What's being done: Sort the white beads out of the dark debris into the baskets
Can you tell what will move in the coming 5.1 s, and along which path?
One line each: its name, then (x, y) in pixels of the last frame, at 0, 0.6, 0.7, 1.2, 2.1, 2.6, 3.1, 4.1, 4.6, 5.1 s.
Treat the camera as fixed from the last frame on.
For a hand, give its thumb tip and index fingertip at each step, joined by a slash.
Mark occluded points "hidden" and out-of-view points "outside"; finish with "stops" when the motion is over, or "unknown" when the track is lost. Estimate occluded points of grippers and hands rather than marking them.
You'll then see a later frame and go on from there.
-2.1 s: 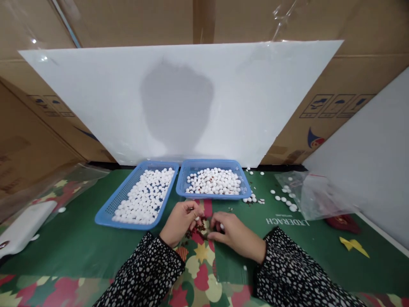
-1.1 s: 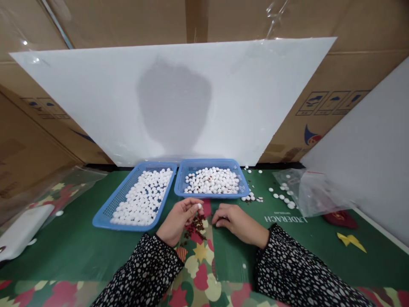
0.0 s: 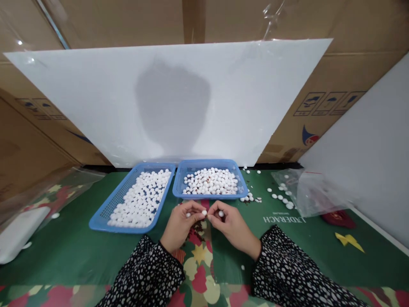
white bead: (221, 213) (222, 213) (222, 213) (214, 204) hidden hidden hidden hidden hidden hidden
white bead: (204, 212) (205, 212) (204, 212) (201, 204) hidden hidden hidden hidden hidden hidden
white bead: (188, 215) (189, 215) (188, 215) (183, 208) (197, 205) (199, 207) (195, 202) (197, 204) (202, 210) (201, 209)
left hand: (206, 213)/(206, 212) (205, 212)/(205, 213) (204, 212)/(205, 213) (197, 203)/(191, 201) (200, 207)/(198, 201) (201, 207)/(201, 204) (197, 201)/(196, 202) (199, 204)/(198, 204) (206, 210)/(205, 210) (205, 209)/(203, 208)
right hand: (209, 215)/(211, 219) (209, 214)/(211, 217) (209, 214)/(211, 217) (204, 199)/(199, 199) (207, 225)/(208, 228) (209, 210)/(211, 212) (205, 220)/(204, 220) (206, 224)/(209, 227) (210, 208)/(208, 208) (209, 211)/(204, 208)

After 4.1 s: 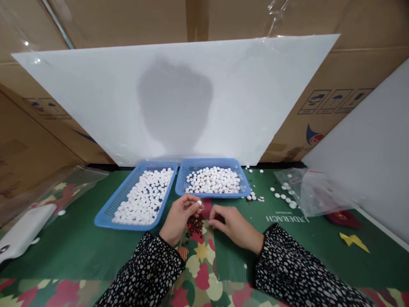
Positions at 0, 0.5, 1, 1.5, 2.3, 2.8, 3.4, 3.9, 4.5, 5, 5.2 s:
white bead: (199, 202) (205, 208) (204, 207) (200, 203) (204, 207) (206, 210) (206, 213) hidden hidden hidden hidden
handful of white beads: hidden hidden hidden hidden hidden hidden hidden hidden (156, 201) (148, 194) (193, 208)
left hand: (202, 202)/(200, 202) (209, 208)/(208, 208) (208, 207)/(206, 206) (203, 203)/(200, 204) (207, 209)/(205, 207) (207, 210)/(204, 211) (209, 213)/(203, 217) unknown
right hand: (209, 222)/(211, 225) (213, 206)/(211, 206) (211, 209)/(207, 206) (215, 225)/(214, 229) (214, 210)/(214, 211) (211, 212)/(211, 215) (210, 212)/(208, 210) (217, 178)/(211, 173) (208, 228)/(210, 228) (211, 215)/(214, 218) (218, 202)/(217, 201)

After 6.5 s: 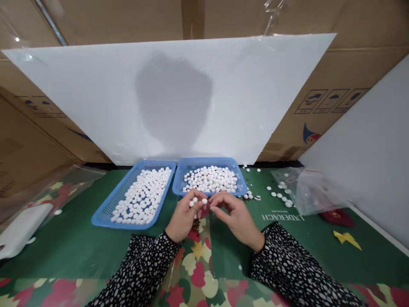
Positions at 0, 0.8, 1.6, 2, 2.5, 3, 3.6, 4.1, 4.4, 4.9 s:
handful of white beads: (193, 202) (195, 209) (188, 205) (181, 207) (180, 204) (183, 209) (188, 207) (188, 204) (191, 206) (191, 206)
white bead: (204, 201) (208, 210) (211, 197) (208, 186) hidden hidden hidden hidden hidden hidden
white bead: hidden hidden hidden hidden hidden (192, 197) (199, 201) (200, 202) (203, 205) (203, 205)
left hand: (205, 199)/(205, 202) (207, 206)/(209, 210) (197, 192)/(195, 198) (189, 189)/(194, 195) (187, 189)/(193, 192) (193, 193)/(194, 198) (200, 200)/(202, 200) (202, 202)/(202, 203) (205, 205)/(204, 207) (205, 204)/(206, 207)
right hand: (213, 207)/(213, 209) (211, 210)/(214, 210) (212, 200)/(212, 196) (211, 184)/(213, 184) (206, 197)/(200, 197) (204, 216)/(201, 220) (209, 205)/(209, 203) (207, 205)/(210, 206) (207, 207)/(208, 209) (208, 207)/(208, 210)

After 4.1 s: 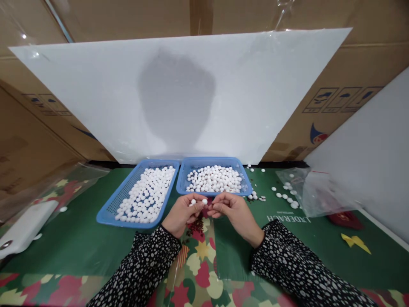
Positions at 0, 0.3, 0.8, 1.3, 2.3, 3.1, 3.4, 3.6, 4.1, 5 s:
left hand: (207, 202)/(206, 202) (209, 204)/(208, 206) (210, 203)/(210, 206) (211, 205)/(210, 207) (195, 192)/(194, 198) (201, 199)/(200, 199) (202, 199)/(200, 201) (204, 200)/(200, 202) (207, 203)/(201, 208) (201, 200)/(200, 204)
right hand: (212, 204)/(215, 205) (212, 206)/(213, 209) (212, 206)/(212, 210) (211, 205)/(211, 207) (206, 211)/(198, 214) (205, 223)/(201, 225) (210, 205)/(207, 204) (208, 206)/(207, 208) (207, 207)/(208, 209) (209, 219)/(205, 222)

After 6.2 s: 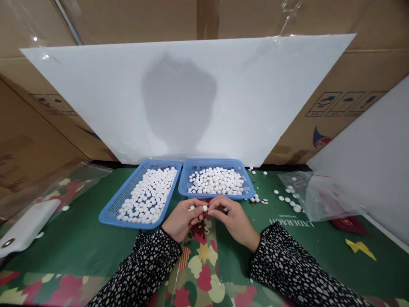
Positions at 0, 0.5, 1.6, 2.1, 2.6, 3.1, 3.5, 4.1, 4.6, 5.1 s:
handful of white beads: (192, 208) (194, 211) hidden (191, 210) (192, 211) (194, 213) (194, 214) (191, 209) (192, 213) (194, 216)
white bead: (205, 208) (207, 208) (213, 236) (222, 226) (231, 216) (230, 216) (228, 215) hidden hidden hidden
white bead: hidden hidden hidden (205, 206) (208, 211) (210, 212) (209, 211) (218, 207) (214, 227) (229, 209)
left hand: (207, 206)/(207, 209) (219, 219)/(217, 224) (208, 202)/(206, 208) (206, 204)/(207, 202) (211, 211)/(208, 210) (212, 209)/(210, 212) (212, 208)/(210, 213) (207, 201)/(207, 207) (204, 199)/(203, 207) (208, 203)/(209, 203)
right hand: (209, 210)/(210, 212) (209, 207)/(211, 209) (209, 240)/(212, 240) (209, 232)/(208, 233) (215, 217)/(215, 221) (214, 215)/(215, 219) (213, 214)/(215, 216) (216, 208)/(214, 210) (206, 231)/(204, 231) (216, 206)/(218, 210)

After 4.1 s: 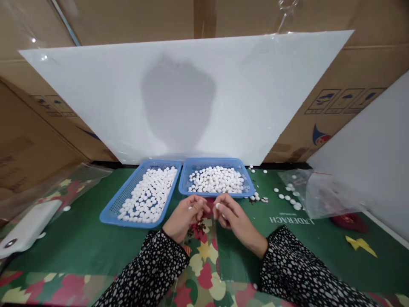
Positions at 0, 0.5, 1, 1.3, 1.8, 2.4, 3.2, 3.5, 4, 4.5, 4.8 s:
handful of white beads: (190, 208) (192, 212) (194, 215) (195, 216) (192, 210) (193, 210) hidden hidden hidden hidden hidden
white bead: (218, 206) (214, 225) (229, 207) (229, 215) (228, 209) (225, 211) (222, 212) hidden hidden hidden hidden
white bead: hidden (201, 204) (205, 203) (207, 205) (207, 207) (210, 210) (211, 211) (215, 196) hidden hidden hidden
white bead: hidden hidden hidden hidden hidden hidden (195, 211) (192, 214) (196, 209) (200, 205) (201, 203)
left hand: (206, 200)/(207, 206) (203, 197)/(203, 206) (207, 201)/(208, 202) (210, 203)/(209, 207) (209, 204)/(208, 209) (212, 208)/(209, 212) (211, 203)/(207, 213) (203, 201)/(201, 204) (191, 189)/(195, 203) (204, 201)/(203, 204) (204, 200)/(205, 202)
right hand: (216, 206)/(214, 209) (206, 230)/(204, 229) (216, 204)/(218, 208) (218, 202)/(217, 209) (213, 210)/(215, 212) (211, 211)/(215, 213) (211, 214)/(206, 209) (214, 196)/(210, 195) (208, 210)/(200, 211) (207, 220)/(208, 223) (212, 216)/(210, 219)

